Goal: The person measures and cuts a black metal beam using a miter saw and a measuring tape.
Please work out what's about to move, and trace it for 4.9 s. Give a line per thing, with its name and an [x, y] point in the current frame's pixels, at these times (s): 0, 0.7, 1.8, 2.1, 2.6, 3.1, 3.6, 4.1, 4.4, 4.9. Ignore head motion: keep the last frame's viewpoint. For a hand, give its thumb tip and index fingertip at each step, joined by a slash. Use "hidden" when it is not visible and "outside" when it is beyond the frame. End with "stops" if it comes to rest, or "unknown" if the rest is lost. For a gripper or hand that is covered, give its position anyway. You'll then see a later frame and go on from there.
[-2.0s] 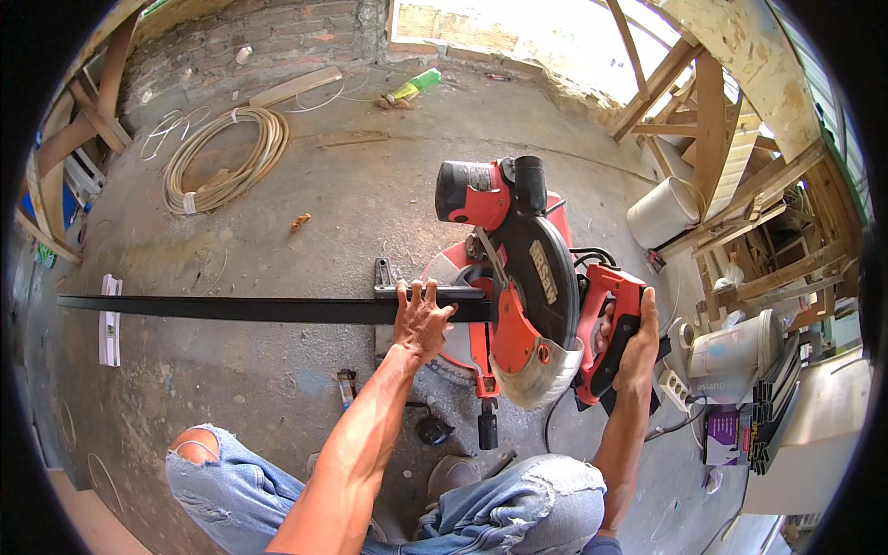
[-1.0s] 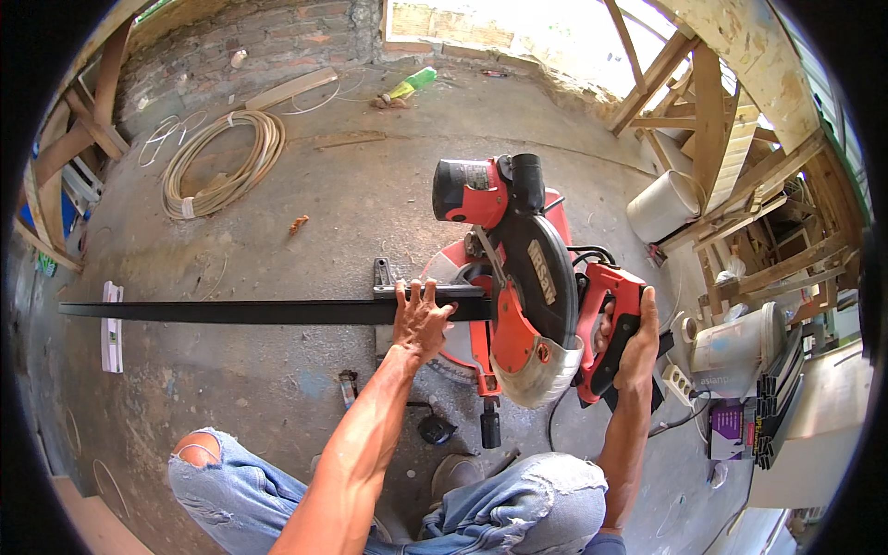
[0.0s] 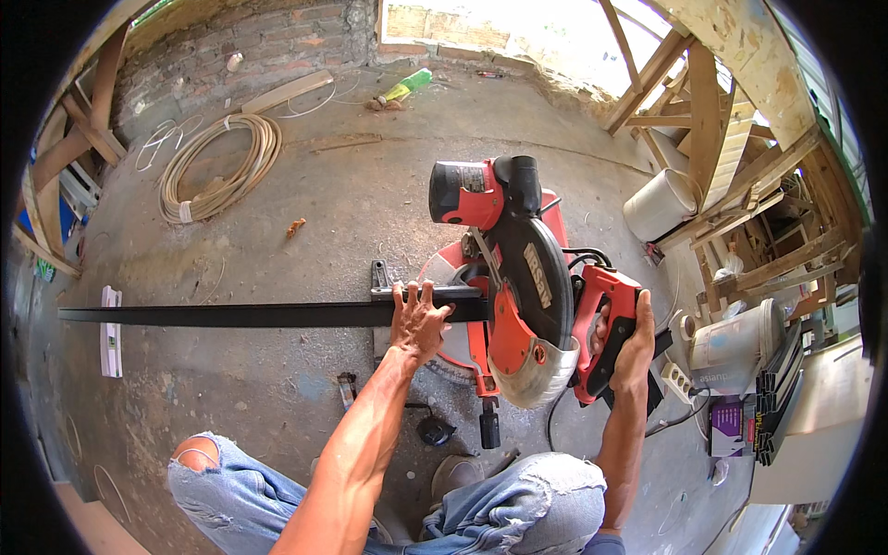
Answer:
right hand: [650, 293]/[606, 312] [650, 295]/[606, 313] [647, 301]/[604, 317] [647, 303]/[602, 319] [645, 309]/[601, 322] [641, 318]/[597, 331] [643, 311]/[600, 324] [644, 313]/[599, 324] [641, 319]/[597, 329] [635, 335]/[591, 341]

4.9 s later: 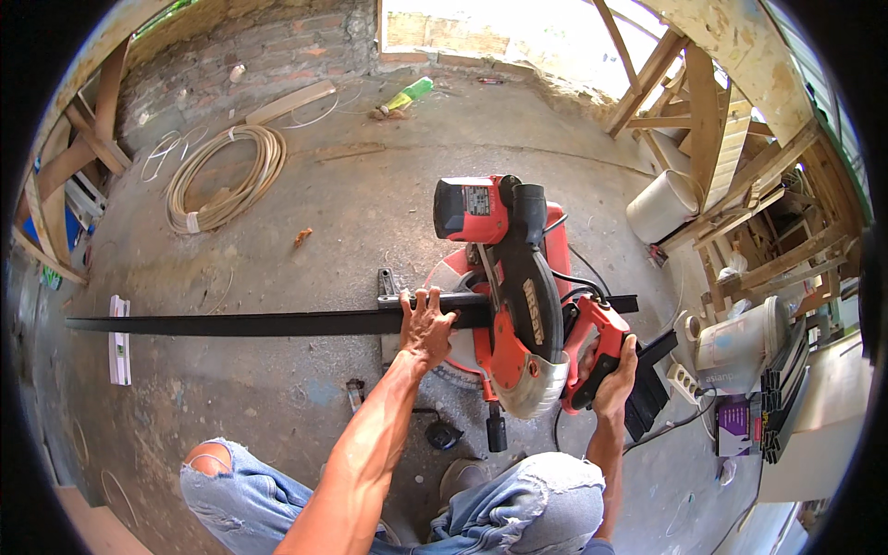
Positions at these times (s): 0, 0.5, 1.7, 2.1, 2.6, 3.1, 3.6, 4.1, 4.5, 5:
red and black miter saw: [516, 301] [517, 300] [550, 261] [517, 242] stops
long black metal beam: [280, 325] [281, 322] [310, 326] [311, 329] [268, 311] [305, 375] [166, 386] stops
short black metal beam piece: [610, 305] [610, 305] [610, 305] [610, 305] [572, 308] [693, 342] [592, 265] [216, 250] [143, 226] [155, 261]
black and yellow tape measure: [443, 436] [443, 436] [443, 436] [443, 436] [443, 436] [443, 436] [443, 436] [443, 436] [445, 427] [416, 383]
left hand: [452, 332]/[455, 316] [453, 332]/[455, 314] [442, 330]/[445, 312] [424, 335]/[425, 314] [309, 338]/[314, 305] [304, 400]/[316, 372] [404, 379]/[410, 298] [219, 244]/[252, 215] [128, 230]/[140, 175] [159, 215]/[193, 216]
right hand: [638, 337]/[595, 344] [640, 335]/[595, 343] [621, 156]/[605, 183] [638, 241]/[621, 244] [569, 298]/[566, 313] [654, 341]/[661, 326] [568, 354]/[577, 315] [413, 387]/[410, 368] [449, 441]/[433, 422] [414, 397]/[399, 369]

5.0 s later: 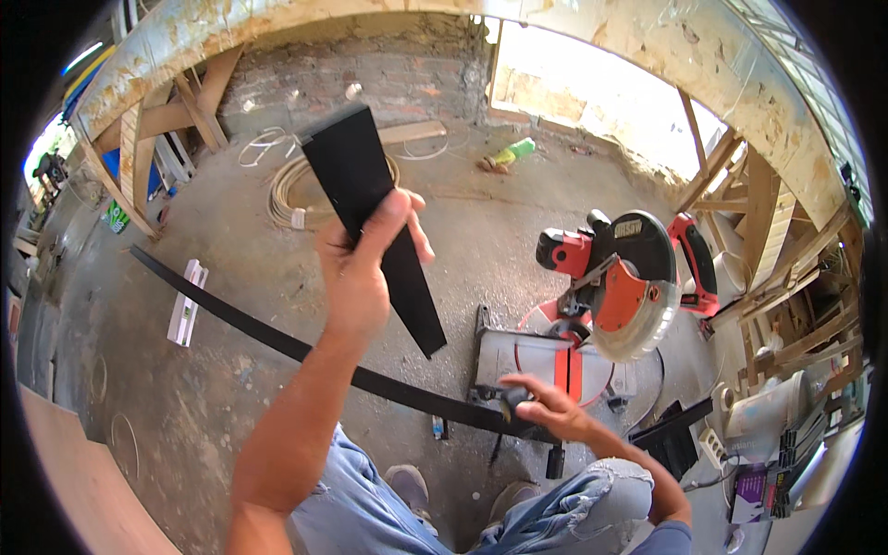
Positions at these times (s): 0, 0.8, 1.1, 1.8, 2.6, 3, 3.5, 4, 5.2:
short black metal beam piece: [382, 233] [435, 263] [452, 268] [418, 255] [404, 255] [359, 263] [357, 266] [355, 264] [414, 286]
black and yellow tape measure: [516, 400] [493, 223] [508, 247] [546, 384] [530, 375] [590, 363] [603, 370] [600, 374] hidden
left hand: [394, 198]/[415, 211] [452, 217]/[468, 208] [470, 218]/[481, 216] [366, 193]/[427, 203] [323, 180]/[393, 195] [236, 189]/[273, 191] [241, 182]/[275, 184] [244, 176]/[276, 183] [339, 212]/[362, 220]
right hand: [517, 409]/[505, 385] [471, 240]/[510, 204] [492, 272]/[520, 214] [542, 395]/[536, 360] [527, 388]/[522, 345] [576, 383]/[581, 334] [588, 393]/[598, 345] [585, 395]/[595, 349] [510, 501]/[519, 480]

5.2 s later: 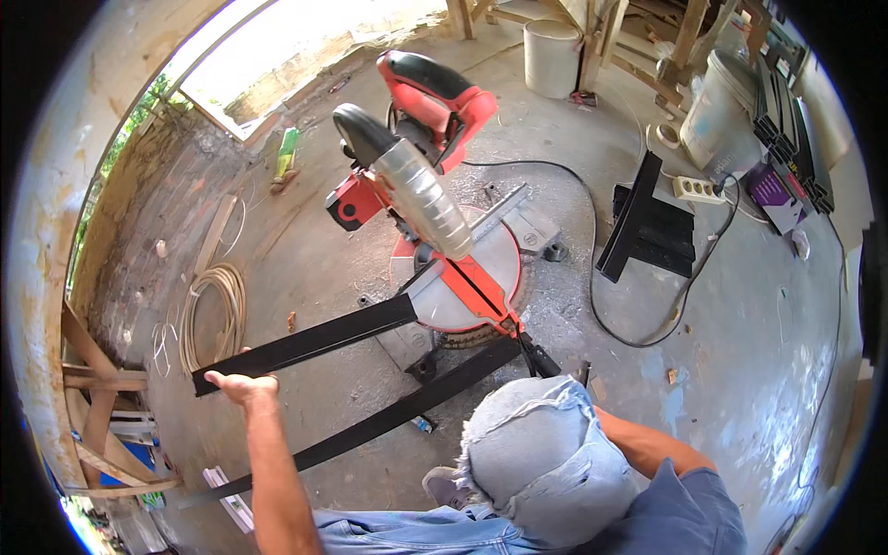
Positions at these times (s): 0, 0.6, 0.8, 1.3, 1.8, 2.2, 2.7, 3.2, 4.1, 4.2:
red and black miter saw: [423, 215] [423, 215] [423, 215] [423, 215] [423, 215] [423, 215] [442, 223] [466, 234] stops
short black metal beam piece: [308, 343] [382, 331] [385, 329] [393, 327] [385, 337] [386, 337] stops
left hand: [203, 372]/[225, 352] [297, 387]/[320, 375] [304, 382]/[325, 365] [314, 369]/[303, 401] [429, 315]/[425, 294] [440, 312]/[432, 291] [437, 313]/[430, 292] [448, 310]/[438, 290] stops
right hand: [532, 433]/[524, 408] [428, 300]/[436, 320] [432, 295]/[438, 315] [436, 293]/[440, 311] [442, 291]/[461, 301] [482, 24]/[502, 33] [477, 122]/[479, 96] [560, 218]/[545, 179] stops

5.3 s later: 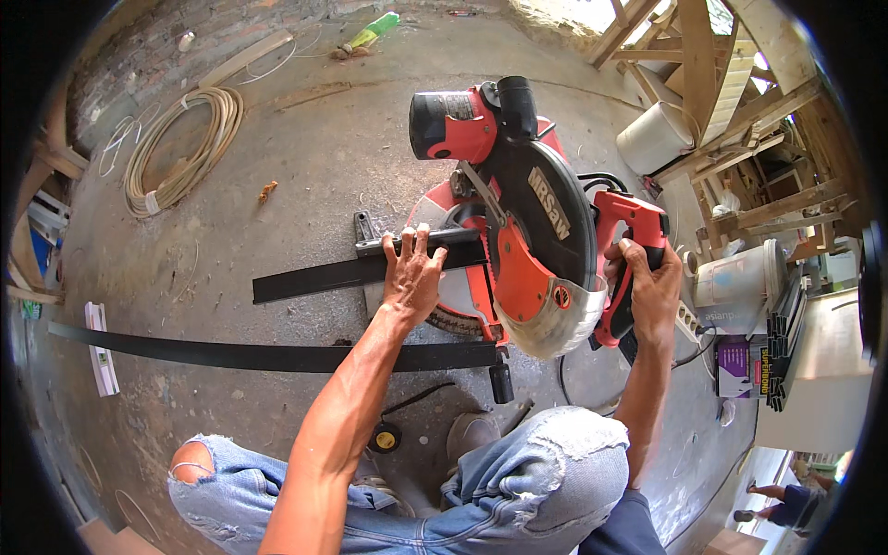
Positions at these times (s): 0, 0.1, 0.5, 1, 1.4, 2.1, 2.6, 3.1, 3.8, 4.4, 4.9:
right hand: [626, 239]/[622, 233] [628, 239]/[624, 233] [627, 240]/[623, 237] [654, 231]/[625, 240] [677, 226]/[625, 234] [678, 230]/[623, 238] [676, 229]/[621, 238] [672, 228]/[621, 238] [674, 187]/[634, 209] [673, 191]/[635, 218] [675, 197]/[635, 219]

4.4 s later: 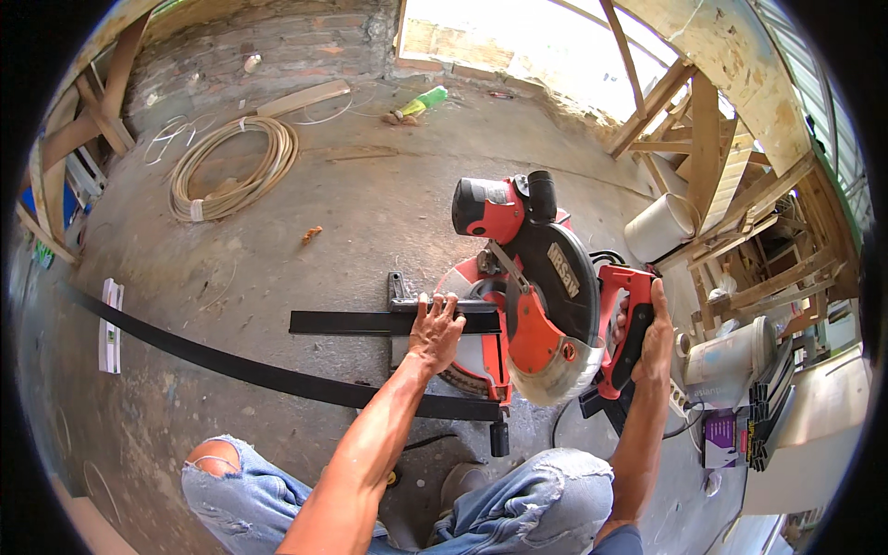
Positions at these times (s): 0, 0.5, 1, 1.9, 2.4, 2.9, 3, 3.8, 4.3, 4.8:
right hand: [660, 278]/[627, 300] [661, 283]/[627, 302] [659, 288]/[625, 307] [660, 291]/[624, 309] [659, 296]/[621, 310] [658, 299]/[621, 317] [657, 299]/[622, 318] [658, 301]/[621, 318] stops

